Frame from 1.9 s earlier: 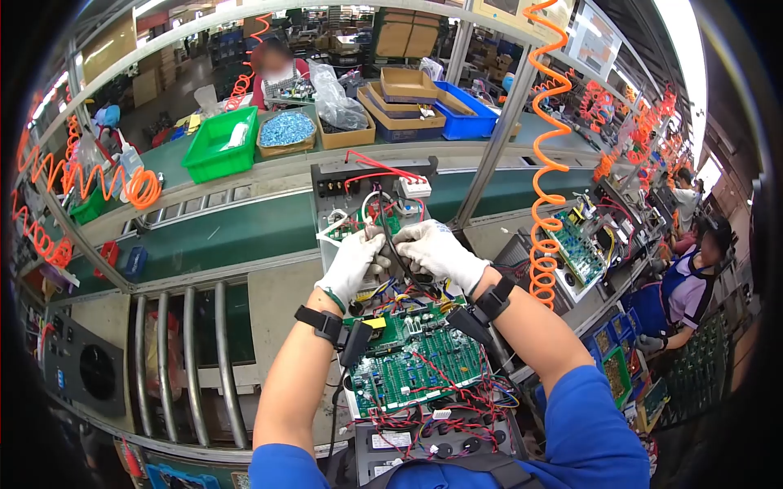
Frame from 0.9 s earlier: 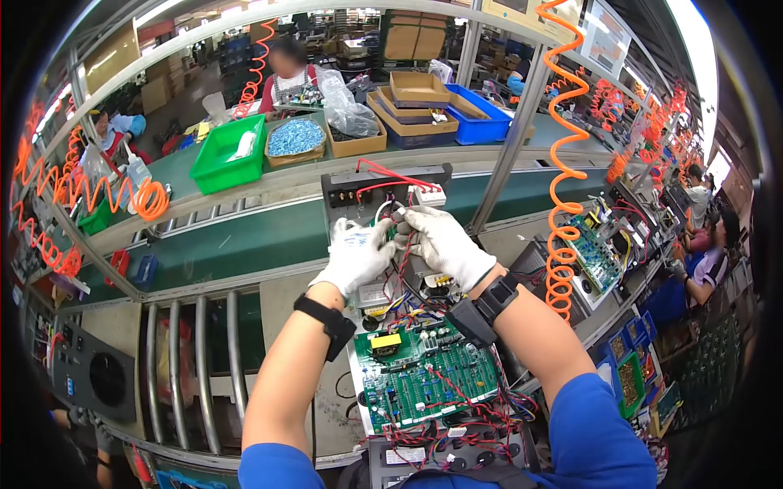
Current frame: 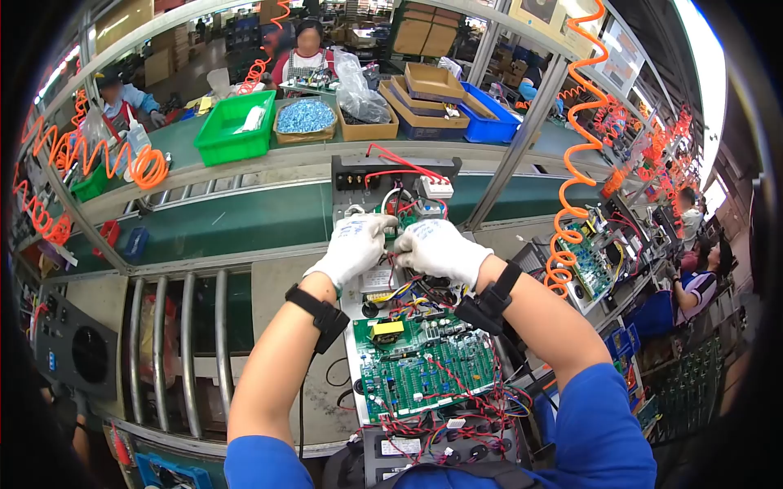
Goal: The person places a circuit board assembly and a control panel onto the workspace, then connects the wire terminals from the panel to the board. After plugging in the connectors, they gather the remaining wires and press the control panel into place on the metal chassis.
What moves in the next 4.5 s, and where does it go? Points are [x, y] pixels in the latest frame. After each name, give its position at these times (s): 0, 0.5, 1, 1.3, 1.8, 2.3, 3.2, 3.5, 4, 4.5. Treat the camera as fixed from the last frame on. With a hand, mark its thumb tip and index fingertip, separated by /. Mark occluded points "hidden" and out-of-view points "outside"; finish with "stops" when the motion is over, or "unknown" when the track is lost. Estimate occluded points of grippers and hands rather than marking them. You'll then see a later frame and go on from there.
white sleeved cable: [355, 213] [351, 221] [349, 224] [351, 223] [350, 219] [351, 227] [343, 240] stops
left hand: [379, 234]/[390, 225] [379, 252]/[378, 247] [373, 252]/[388, 231] [379, 247]/[389, 242] [363, 234]/[366, 226] [357, 235]/[358, 227] [349, 255]/[332, 244] stops
right hand: [400, 265]/[401, 259] [394, 245]/[396, 246] [405, 249]/[408, 250] [392, 244]/[395, 245] [382, 228]/[379, 205] [367, 231]/[363, 227] [361, 229]/[363, 223] [362, 227]/[363, 222] stops

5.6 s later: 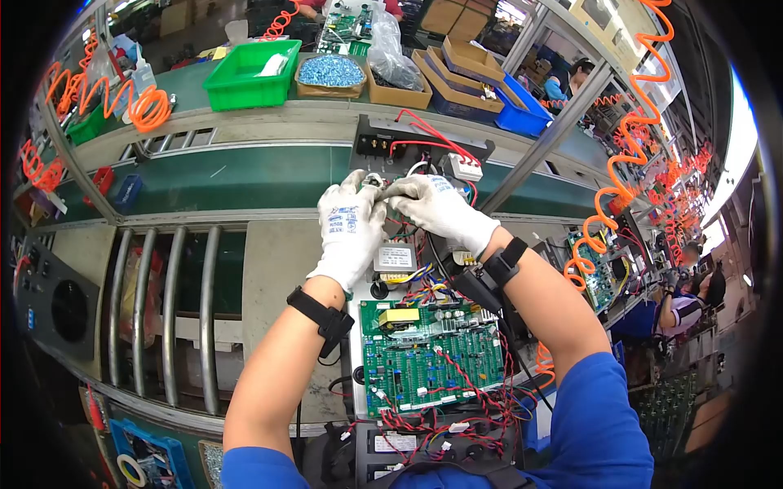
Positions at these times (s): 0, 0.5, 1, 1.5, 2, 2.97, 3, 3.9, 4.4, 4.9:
metal chassis with green circuit board: [422, 289] [422, 289] [422, 289] [422, 289] [422, 289] [422, 289] [422, 289] [447, 298] [430, 291] [430, 291]
dark gray control panel: [434, 444] [434, 444] [434, 444] [434, 444] [434, 444] [434, 444] [434, 444] [466, 460] [455, 459] [459, 456]
white sleeved cable: [373, 189] [354, 213] [349, 214] [348, 214] [352, 211] stops
left hand: [378, 207]/[376, 194] [386, 266]/[346, 217] [390, 267]/[348, 220] [386, 268]/[348, 222] [388, 267]/[346, 218] [319, 426]/[325, 390] [326, 437]/[331, 401] [391, 486]/[396, 465] [377, 483]/[383, 463] [400, 488]/[412, 448]
right hand: [394, 202]/[384, 194] [390, 199]/[390, 197] [390, 198]/[388, 195] [393, 194]/[390, 194] [385, 198]/[388, 199] [545, 419]/[549, 387] [537, 428]/[541, 396] [531, 444]/[524, 426] [525, 376]/[516, 371] [589, 381]/[570, 377]

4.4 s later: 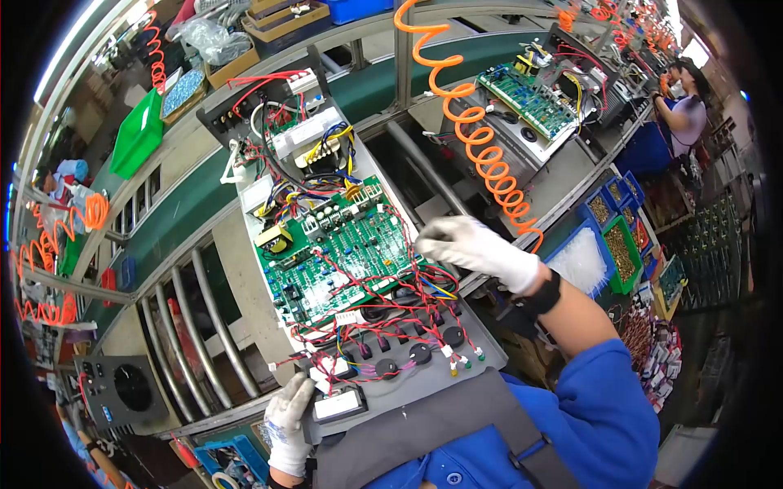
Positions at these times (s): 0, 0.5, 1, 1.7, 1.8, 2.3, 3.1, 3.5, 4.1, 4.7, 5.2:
red-black twisted wire bunch with white connectors: [328, 347] [328, 347] [314, 329] [294, 298] [305, 290] [318, 273] [353, 325] [350, 324] [336, 301] [297, 286] [315, 273]
red-black lead with small white plug: [343, 271] [343, 271] [343, 271] [343, 271] [343, 271] [343, 271] [343, 271] [343, 271] [343, 271] [325, 231] [333, 266]
left hand: [315, 405]/[310, 383] [281, 401]/[275, 356] [342, 334]/[352, 327] [310, 295]/[301, 259] [316, 290]/[309, 258] [331, 275]/[341, 278] [345, 344]/[348, 342] [344, 344]/[351, 338] [348, 329]/[354, 320] [297, 282]/[287, 243] [315, 273]/[324, 264]
right hand: [425, 248]/[432, 245] [374, 233]/[361, 235] [382, 271]/[390, 256] [367, 269]/[354, 273] [371, 273]/[356, 272] [362, 285]/[336, 263] [411, 275]/[411, 269] [409, 276]/[404, 270] [394, 306]/[387, 302] [316, 249]/[321, 263] [334, 267]/[329, 247]

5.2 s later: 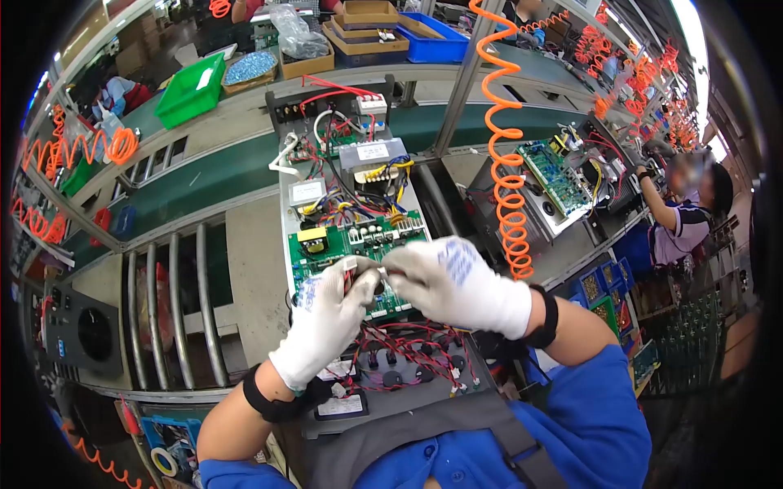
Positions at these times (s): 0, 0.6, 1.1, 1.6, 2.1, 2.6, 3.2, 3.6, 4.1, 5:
red-black twisted wire bunch with white connectors: [349, 281] [374, 385] [371, 387] [354, 335] [388, 366] [353, 310] [379, 332] [393, 326] [367, 309] [384, 350]
red-black lead with small white plug: [391, 276] [442, 266] [445, 268] [438, 259] stops
red wire with wide white connector: [379, 322] [379, 322] [379, 322] [379, 322] [379, 322] [379, 322] [379, 322] [379, 322] [443, 280] [493, 294]
left hand: [369, 279]/[375, 274] [379, 397]/[386, 377] [380, 399]/[386, 380] [376, 351]/[381, 338] [395, 379]/[397, 361] [377, 321]/[372, 321] [399, 357]/[401, 336] [400, 340]/[401, 337] [390, 312]/[395, 312] [401, 308]/[400, 302]
right hand: [396, 277]/[392, 260] [433, 252]/[440, 251] [430, 251]/[434, 247] [414, 332]/[395, 324] [425, 353]/[401, 350] [449, 343]/[439, 340] [410, 329]/[418, 320] [431, 321]/[428, 320] [427, 294]/[419, 296] [484, 301]/[469, 297]

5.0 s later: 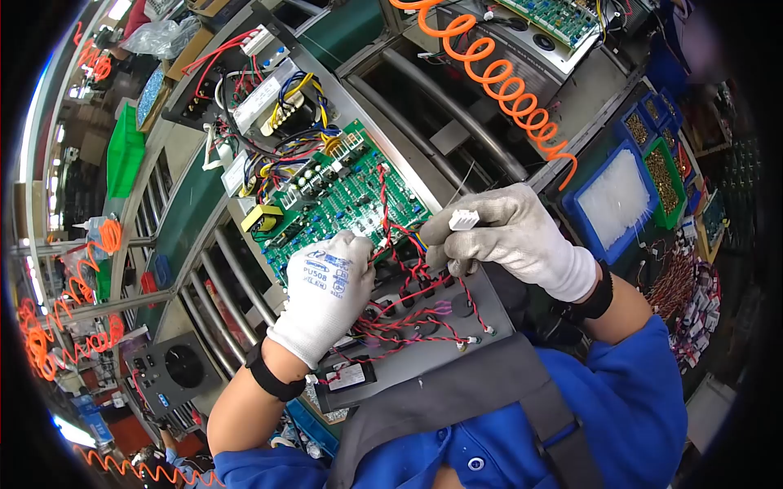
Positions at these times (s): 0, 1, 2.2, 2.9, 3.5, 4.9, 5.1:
red-black twisted wire bunch with white connectors: [361, 320] [286, 274] [248, 327] [257, 314] [264, 315] [345, 324] [355, 303]
red wire with wide white connector: [464, 220] [323, 269] [336, 307] [336, 307] [336, 307] [389, 284] [407, 295]
left hand: [367, 261]/[362, 253] [320, 281]/[327, 277] [254, 323]/[291, 320] [265, 307]/[298, 310] [276, 315]/[305, 311] [341, 324]/[342, 294] [340, 300]/[338, 278]
right hand: [442, 244]/[425, 237] [344, 291]/[324, 270] [382, 254]/[378, 241] [377, 251]/[379, 244] [376, 254]/[371, 243] [405, 284]/[387, 276] [417, 291]/[400, 281]

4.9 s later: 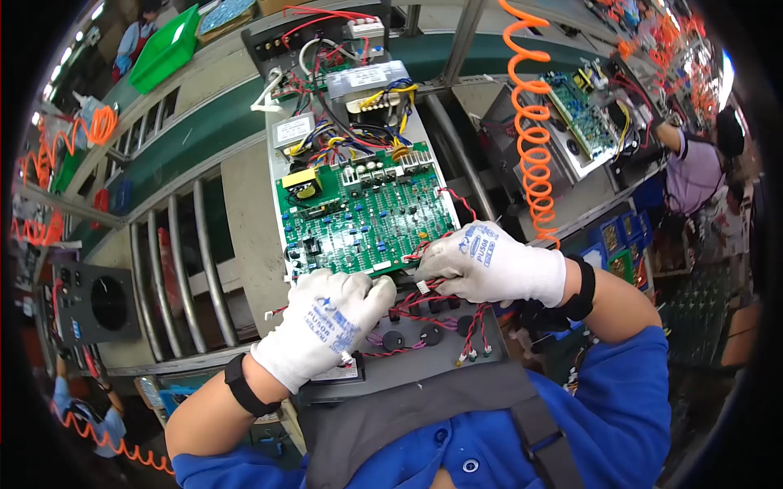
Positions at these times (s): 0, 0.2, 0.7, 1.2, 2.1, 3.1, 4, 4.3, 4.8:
red-black twisted wire bunch with white connectors: [373, 312] [389, 295] [398, 267] [391, 272] [394, 276] [396, 277] [345, 314] [352, 325] [343, 309]
red wire with wide white connector: [425, 286] [435, 301] [441, 293] [475, 241] [482, 216] [469, 232] [352, 260] [368, 276] [361, 254]
left hand: [366, 311]/[383, 282] [375, 288]/[382, 266] [389, 269]/[384, 253] [382, 268]/[384, 260] [378, 267]/[382, 265] [395, 258]/[394, 258] [329, 319]/[332, 308] [318, 337]/[330, 317] [307, 335]/[316, 322]
right hand: [442, 289]/[425, 279] [449, 298]/[436, 287] [461, 291]/[437, 279] [486, 259]/[469, 229] [488, 235]/[478, 167] [483, 242]/[472, 216] [361, 265]/[362, 259] [367, 277]/[371, 271] [362, 275]/[372, 266]

